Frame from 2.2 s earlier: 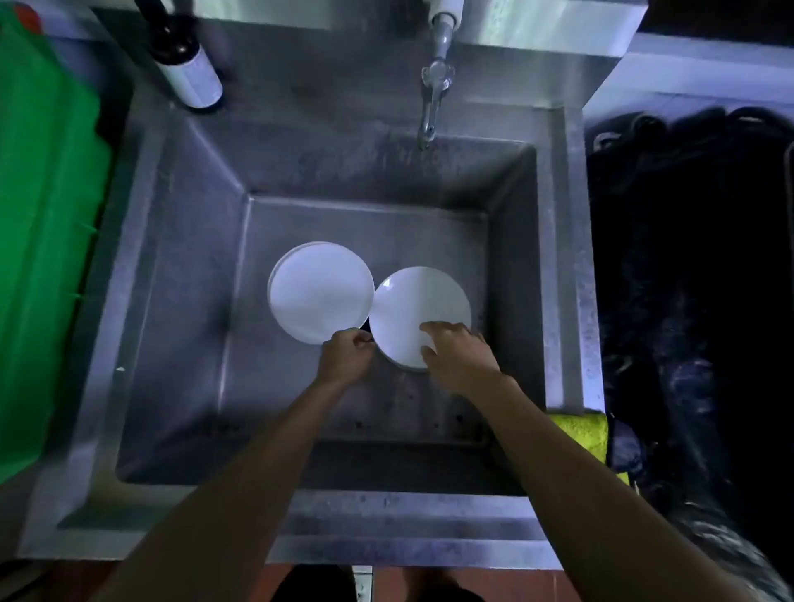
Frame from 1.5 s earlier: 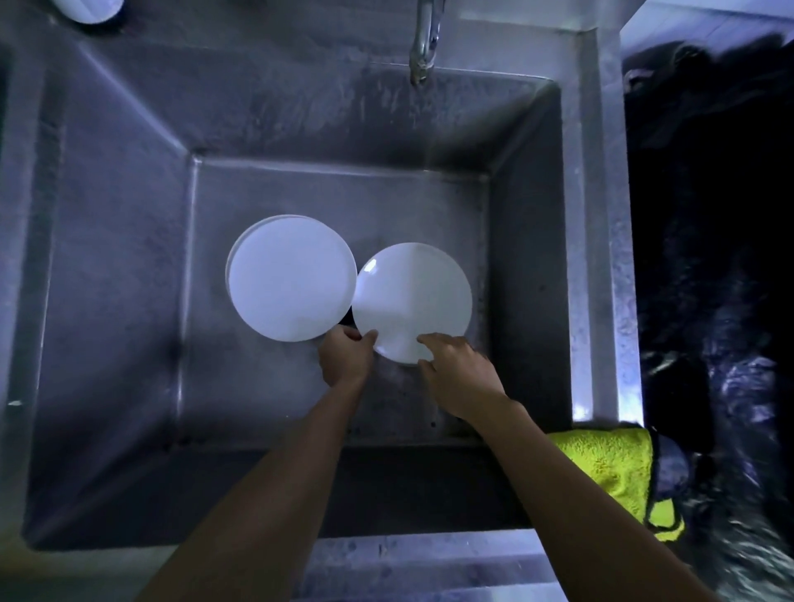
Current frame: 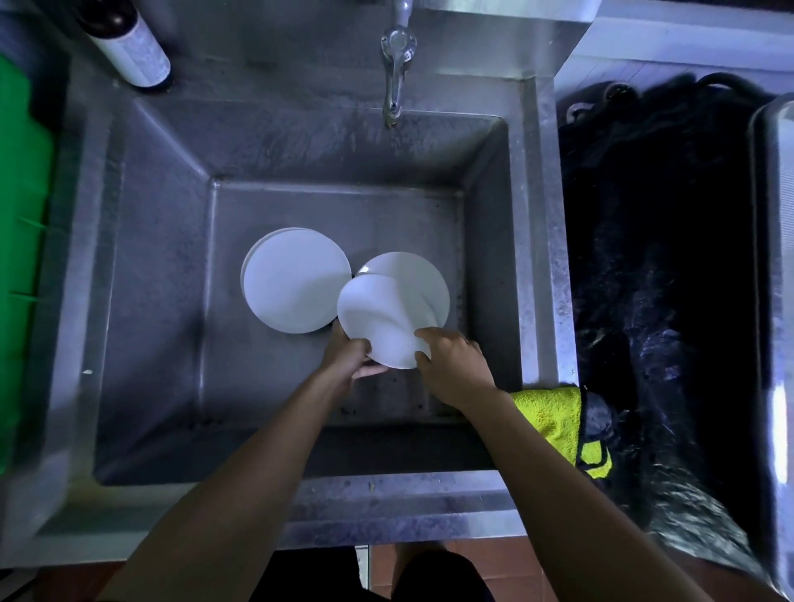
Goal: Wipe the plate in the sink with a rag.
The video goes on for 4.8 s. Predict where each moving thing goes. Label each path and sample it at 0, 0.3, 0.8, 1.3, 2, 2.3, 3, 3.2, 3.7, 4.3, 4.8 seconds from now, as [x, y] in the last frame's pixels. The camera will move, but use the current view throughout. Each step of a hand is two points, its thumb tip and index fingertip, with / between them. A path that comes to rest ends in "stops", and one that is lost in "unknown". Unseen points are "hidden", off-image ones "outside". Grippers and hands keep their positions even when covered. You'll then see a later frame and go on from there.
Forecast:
white round plate: [386, 321] [394, 331] [433, 349] [453, 359] [442, 352] [399, 338] [358, 297] [373, 314] [388, 307] [400, 266] [385, 259]
yellow and gray rag: [561, 426] [561, 426] [561, 426] [561, 428] [475, 388] [423, 359] [377, 299] [354, 256] [385, 195] [446, 286] [432, 315]
left hand: [371, 343]/[373, 310] [364, 358]/[371, 314] [393, 369]/[398, 326] [407, 378]/[415, 334] [396, 377]/[413, 335] [346, 374]/[369, 328] [289, 345]/[315, 295] [290, 350]/[320, 300] [317, 351]/[330, 293] [346, 348]/[351, 281] [334, 347]/[337, 281]
right hand: [422, 352]/[418, 329] [452, 373]/[446, 356] [496, 445]/[512, 405] [514, 448]/[526, 413] [469, 406]/[469, 361] [382, 367]/[400, 322] [342, 323]/[340, 260] [320, 295]/[309, 225] [343, 220]/[347, 142] [408, 295]/[417, 229] [399, 335]/[399, 262]

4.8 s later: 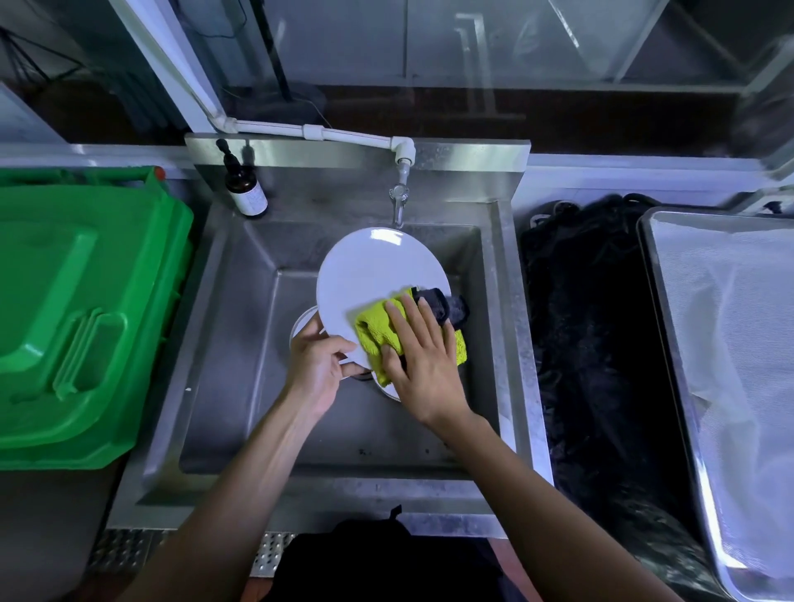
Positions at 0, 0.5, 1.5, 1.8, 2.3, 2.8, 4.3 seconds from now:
white round plate: [383, 299] [390, 314] [395, 336] [389, 313] [383, 305] [382, 302] [402, 306]
yellow and gray rag: [409, 330] [431, 305] [421, 299] [405, 333] [419, 335] [425, 325] [444, 301]
left hand: [353, 351]/[357, 313] [352, 356]/[358, 323] [367, 377]/[364, 333] [358, 366]/[361, 325] [355, 361]/[357, 323] [354, 360]/[354, 315] [319, 310]/[333, 327]
right hand: [392, 345]/[393, 303] [417, 316]/[414, 280] [400, 304]/[403, 266] [381, 340]/[385, 298] [399, 343]/[437, 305] [419, 328]/[442, 298] [458, 319]/[453, 279]

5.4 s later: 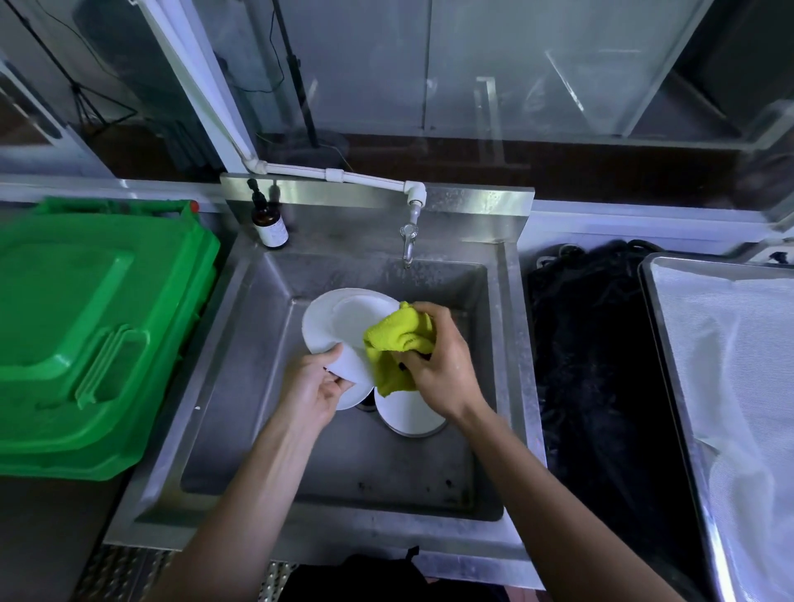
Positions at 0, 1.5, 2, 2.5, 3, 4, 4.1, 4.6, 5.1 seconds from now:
white round plate: [362, 333] [387, 356] [405, 373] [393, 366] [382, 345] [381, 335] [384, 340] [378, 363] [360, 356]
yellow and gray rag: [399, 345] [414, 319] [392, 321] [413, 326] [409, 345] [432, 334] [433, 330] [397, 303] [375, 314]
left hand: [346, 349]/[346, 334] [357, 381]/[363, 354] [380, 389]/[385, 367] [373, 383]/[378, 354] [367, 357]/[373, 338] [348, 358]/[353, 336] [351, 361]/[355, 337] [345, 366]/[358, 349] [339, 358]/[351, 343]
right hand: [408, 354]/[412, 312] [411, 310]/[417, 282] [359, 348]/[354, 317] [405, 316]/[410, 290] [384, 345]/[391, 315] [430, 333]/[441, 302] [431, 329]/[442, 299] [388, 323]/[389, 288] [376, 337]/[367, 309]

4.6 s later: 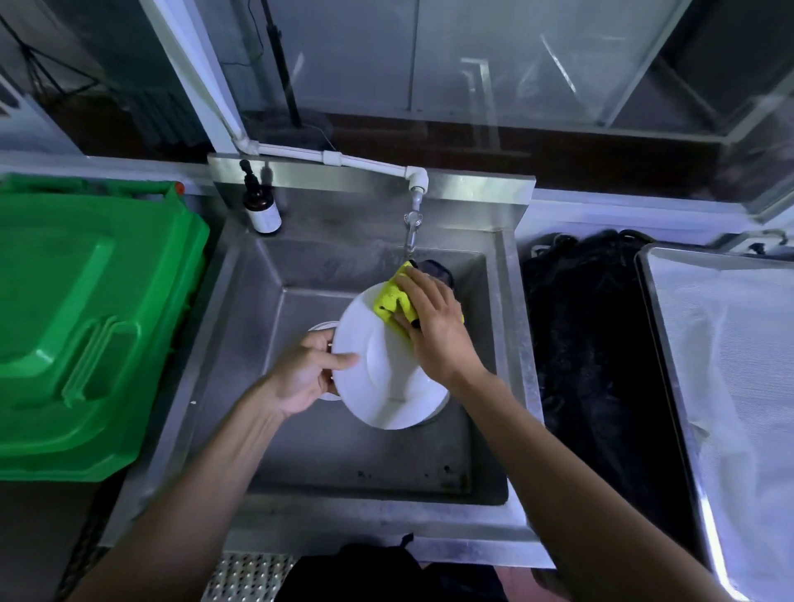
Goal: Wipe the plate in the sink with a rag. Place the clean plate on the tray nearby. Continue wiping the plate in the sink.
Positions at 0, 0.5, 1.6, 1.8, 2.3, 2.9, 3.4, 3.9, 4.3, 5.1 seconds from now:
white round plate: [392, 355] [380, 349] [555, 372] [626, 361] [759, 346] [730, 348] [726, 339] stops
yellow and gray rag: [409, 294] [388, 305] [611, 349] [728, 367] outside outside outside outside [605, 342] [417, 357]
left hand: [359, 359]/[370, 341] [352, 350]/[363, 335] [563, 371]/[572, 363] [647, 367]/[646, 366] [773, 360]/outside [729, 376]/[776, 374] [712, 370]/[756, 365] [706, 386]/[713, 374] [519, 355]/[533, 345] [376, 387]/[379, 379]
right hand: [401, 314]/[401, 278] [390, 329]/[379, 300] [617, 382]/[619, 336] [725, 401]/[747, 349] outside outside outside [793, 440]/outside [604, 373]/[615, 326] [423, 375]/[418, 343]

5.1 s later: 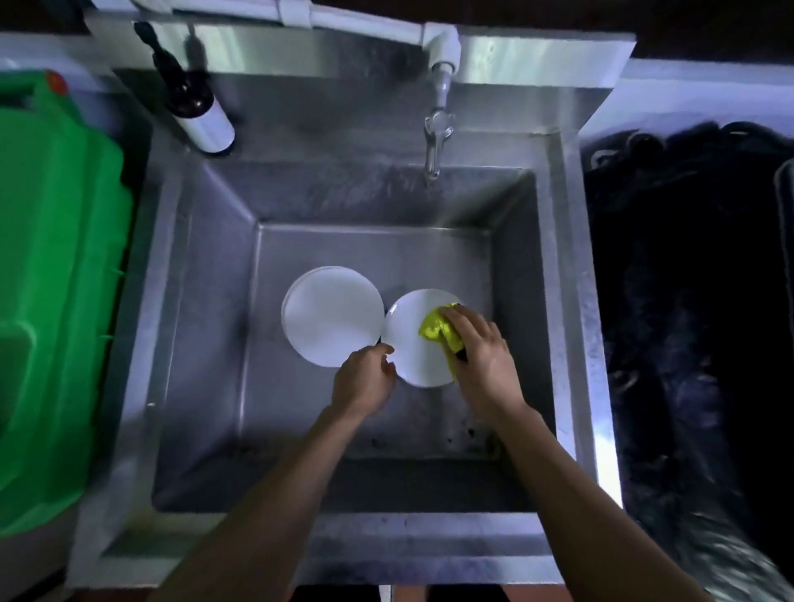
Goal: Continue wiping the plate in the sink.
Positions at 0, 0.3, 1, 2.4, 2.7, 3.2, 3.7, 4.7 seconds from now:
white round plate: [426, 338] [426, 338] [430, 337] [428, 359] [436, 333] [468, 302] [539, 341] [507, 328]
yellow and gray rag: [443, 329] [440, 326] [442, 349] [466, 363] [465, 342] [513, 309] [515, 289] [545, 290]
left hand: [389, 363]/[391, 349] [385, 367]/[395, 367] [403, 365]/[397, 373] [410, 390]/[409, 354] [403, 376]/[405, 329] [430, 373]/[425, 314] [482, 416]/[480, 347] [474, 418]/[459, 343]
right hand: [452, 353]/[444, 312] [446, 341]/[441, 310] [447, 364]/[443, 332] [478, 390]/[466, 347] [482, 376]/[452, 326] [488, 354]/[478, 299] [505, 338]/[466, 287] [522, 322]/[516, 263]

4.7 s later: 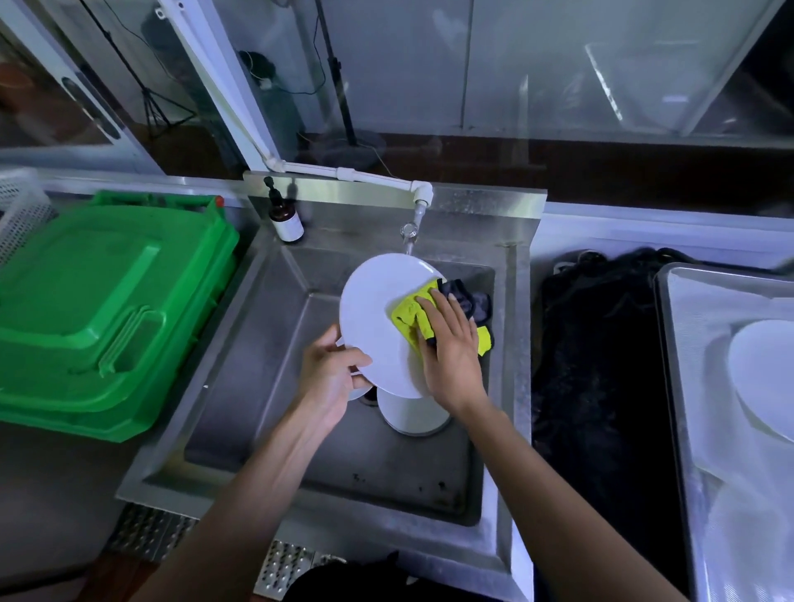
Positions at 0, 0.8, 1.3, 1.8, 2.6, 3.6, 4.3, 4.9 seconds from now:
white round plate: [401, 325] [350, 315] [319, 328] [297, 339] [280, 312] [312, 304] [331, 326] [344, 353]
yellow and gray rag: [440, 318] [387, 348] [362, 299] [301, 286] [298, 336] [363, 327] [392, 314] [380, 323]
left hand: [369, 366]/[374, 330] [320, 365]/[327, 326] [280, 362]/[293, 333] [251, 358]/[274, 333] [248, 354]/[264, 313] [264, 345]/[280, 314] [277, 328]/[299, 311] [301, 339]/[341, 331]
right hand: [426, 336]/[422, 299] [375, 377]/[372, 332] [363, 334]/[342, 289] [302, 315]/[275, 275] [269, 349]/[290, 313] [357, 326]/[387, 295] [385, 315]/[406, 276] [400, 350]/[382, 298]

